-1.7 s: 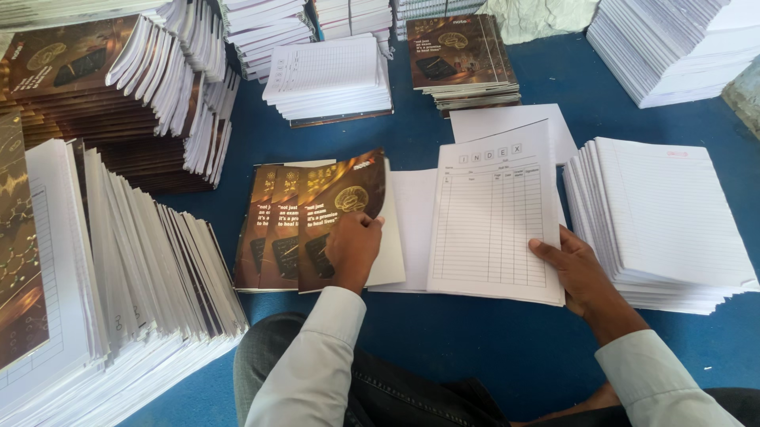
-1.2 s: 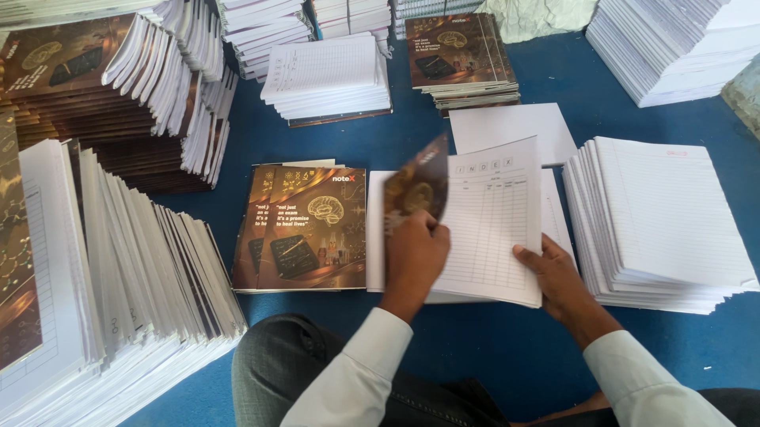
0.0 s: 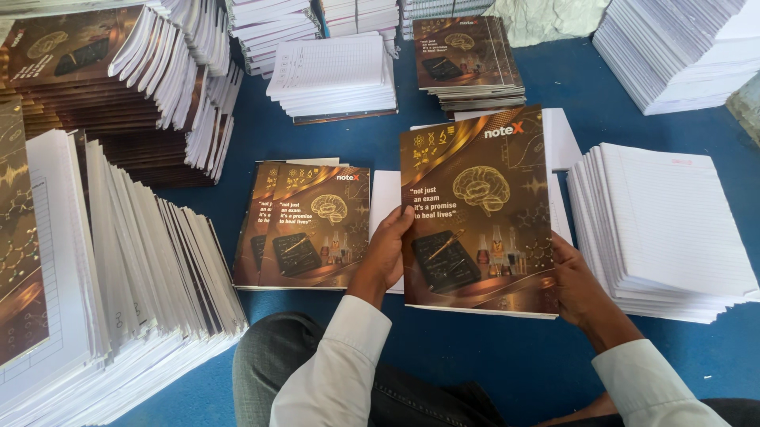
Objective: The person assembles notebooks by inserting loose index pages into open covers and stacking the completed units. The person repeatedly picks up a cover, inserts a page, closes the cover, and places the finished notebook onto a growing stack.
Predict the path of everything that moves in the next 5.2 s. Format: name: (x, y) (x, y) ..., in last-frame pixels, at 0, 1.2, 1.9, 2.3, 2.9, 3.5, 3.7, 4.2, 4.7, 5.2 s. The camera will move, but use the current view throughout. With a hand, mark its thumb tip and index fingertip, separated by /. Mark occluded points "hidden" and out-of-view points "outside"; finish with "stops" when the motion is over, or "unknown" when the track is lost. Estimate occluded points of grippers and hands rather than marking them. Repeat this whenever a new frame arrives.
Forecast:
brown noteX notebook cover: (479, 211) (483, 211) (479, 213) (467, 203) (445, 186) outside outside outside outside outside
left hand: (409, 207)/(426, 205) (406, 202)/(428, 201) (424, 209)/(430, 207) (413, 201)/(419, 198) (352, 183)/(379, 190) (362, 210)/(382, 219) (359, 211)/(379, 221) (359, 210)/(376, 219) (362, 213)/(376, 220) (383, 238)/(380, 247)
right hand: (531, 259)/(526, 230) (533, 258)/(526, 233) (524, 269)/(518, 247) (546, 240)/(534, 227) (504, 246)/(492, 239) (119, 183)/(117, 174) outside (20, 306)/(49, 286) (13, 291)/(116, 281) (376, 209)/(382, 197)

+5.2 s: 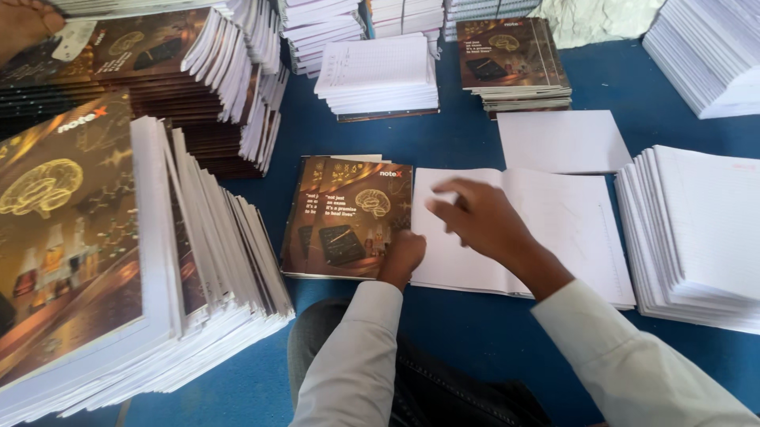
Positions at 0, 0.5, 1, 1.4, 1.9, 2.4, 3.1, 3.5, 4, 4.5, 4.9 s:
folded white index sheet: (520, 228) (520, 228) (517, 234) (516, 234) (518, 235) (518, 235) (514, 239) (515, 241) (508, 248) (505, 248) (499, 246)
bundle of ruled pages: (715, 222) (715, 222) (715, 222) (715, 222) (715, 222) (715, 222) (715, 222) (715, 222) (724, 221) (712, 232) (703, 236)
left hand: (422, 236)/(418, 244) (420, 243)/(407, 240) (428, 241)/(410, 245) (440, 235)/(436, 242) (438, 218)/(438, 233) (445, 213)/(435, 234) (438, 222)/(439, 228) (438, 222)/(441, 222) (436, 224)/(442, 219) (435, 223)/(440, 216) (433, 221)/(436, 215)
right hand: (429, 205)/(433, 194) (473, 296)/(474, 264) (476, 294)/(474, 268) (460, 286)/(470, 258) (467, 260)/(473, 261) (462, 280)/(467, 278) (599, 239)/(616, 226) (657, 258)/(688, 241) (675, 266)/(694, 241) (704, 252)/(749, 285) (702, 267)/(744, 292)

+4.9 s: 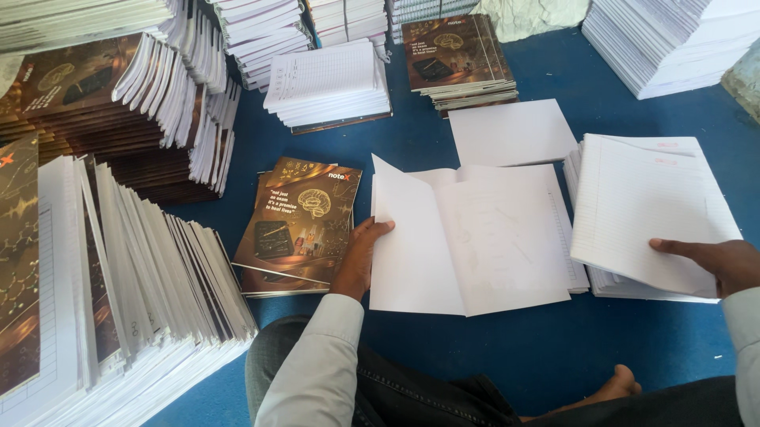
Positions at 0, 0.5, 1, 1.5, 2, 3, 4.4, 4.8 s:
folded white index sheet: (455, 243) (457, 242) (448, 239) (478, 237) (475, 227) (468, 226) (457, 234) (471, 228)
bundle of ruled pages: (653, 216) (630, 189) (515, 217) (536, 219) hidden hidden hidden hidden
left hand: (390, 225)/(396, 218) (392, 224)/(394, 222) (398, 221)/(401, 218) (422, 241)/(412, 243) (408, 218)/(426, 218) (418, 219)/(428, 223) (416, 219)/(422, 220) (364, 235)/(331, 215)
right hand: (657, 246)/(698, 266) (656, 220)/(676, 216) (543, 244)/(550, 237) (530, 250)/(526, 242) (514, 253)/(504, 242) (505, 259)/(495, 248) (488, 260)/(487, 249) (501, 251)/(501, 242)

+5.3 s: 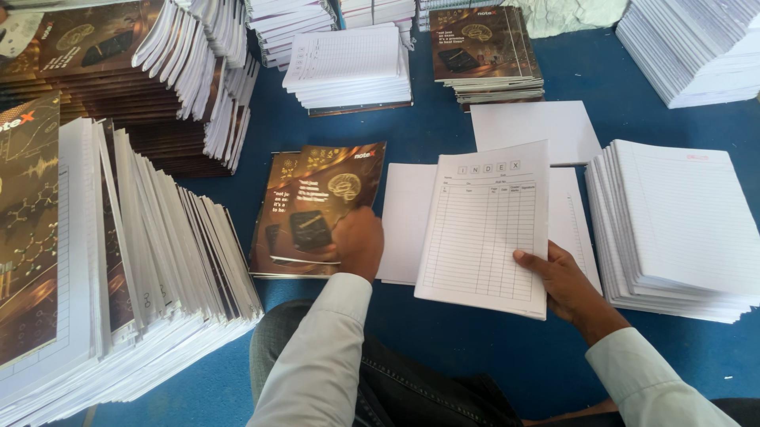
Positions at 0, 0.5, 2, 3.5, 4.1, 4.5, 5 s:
brown noteX notebook cover: (327, 204) (374, 212) (455, 195) (486, 209) (482, 208) (480, 210) (458, 198)
folded white index sheet: (484, 229) (516, 210) (546, 207) hidden hidden hidden hidden
left hand: (374, 219)/(368, 224) (411, 217)/(402, 227) (391, 186)/(402, 180) (415, 192)/(428, 183) (430, 201)/(437, 207) (428, 203)/(436, 205) (411, 195)/(419, 196)
right hand: (516, 254)/(518, 244) (544, 239)/(542, 227) (531, 245)/(523, 233) (530, 255)/(521, 254) (527, 254)/(522, 248) (529, 249)/(521, 236) (509, 256)/(502, 245)

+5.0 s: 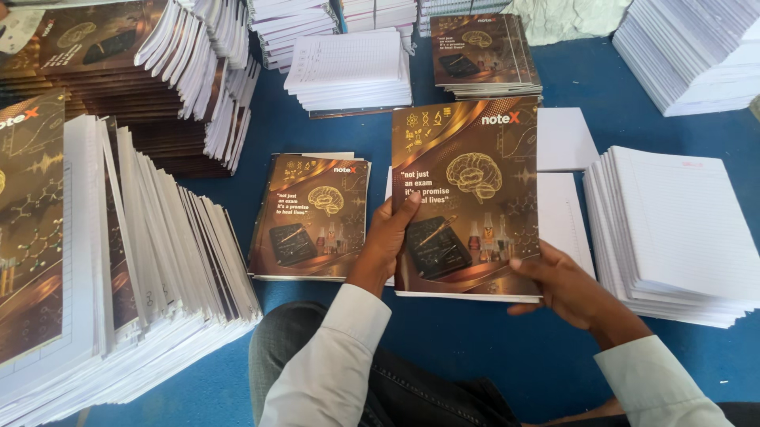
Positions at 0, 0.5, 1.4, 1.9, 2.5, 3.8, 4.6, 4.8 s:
brown noteX notebook cover: (465, 199) (443, 150) (5, 195) (38, 228) (54, 221) (62, 203) (36, 224) (36, 224)
left hand: (417, 196)/(424, 198) (365, 187)/(389, 195) (353, 203)/(374, 214) (376, 208)/(382, 218) outside outside (334, 193)/(333, 178) (374, 193)/(374, 181)
right hand: (514, 258)/(506, 246) (504, 214)/(488, 201) (66, 231)/(70, 223) (93, 266)/(132, 216) (120, 256)/(175, 175) (109, 237)/(153, 177) (387, 210)/(385, 193) (417, 235)/(420, 218)

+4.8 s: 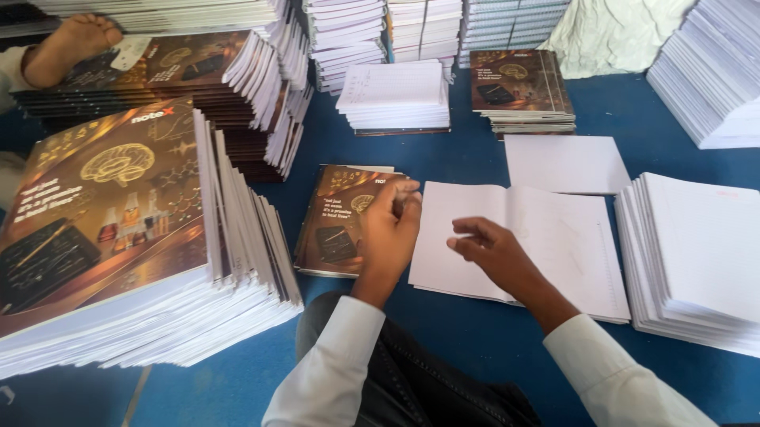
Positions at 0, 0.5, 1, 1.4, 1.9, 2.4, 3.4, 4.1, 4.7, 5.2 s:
bundle of ruled pages: (707, 247) (707, 247) (707, 247) (707, 247) (707, 247) (707, 247) (716, 245) (712, 251) (709, 209) (598, 220)
left hand: (416, 198)/(415, 188) (423, 229)/(425, 224) (416, 219)/(421, 221) (431, 223)/(429, 231) (445, 240)/(432, 251) (436, 235)/(435, 241) (439, 236)/(442, 238) (438, 235)/(440, 239) (439, 228)/(442, 231) (446, 204)/(465, 208)
right hand: (452, 241)/(454, 227) (435, 293)/(438, 264) (444, 284)/(438, 265) (460, 274)/(461, 262) (464, 296)/(473, 289) (630, 261)/(658, 241) (707, 277)/outside (699, 285)/(748, 302) (730, 244)/(750, 243) (607, 251)/(613, 249)

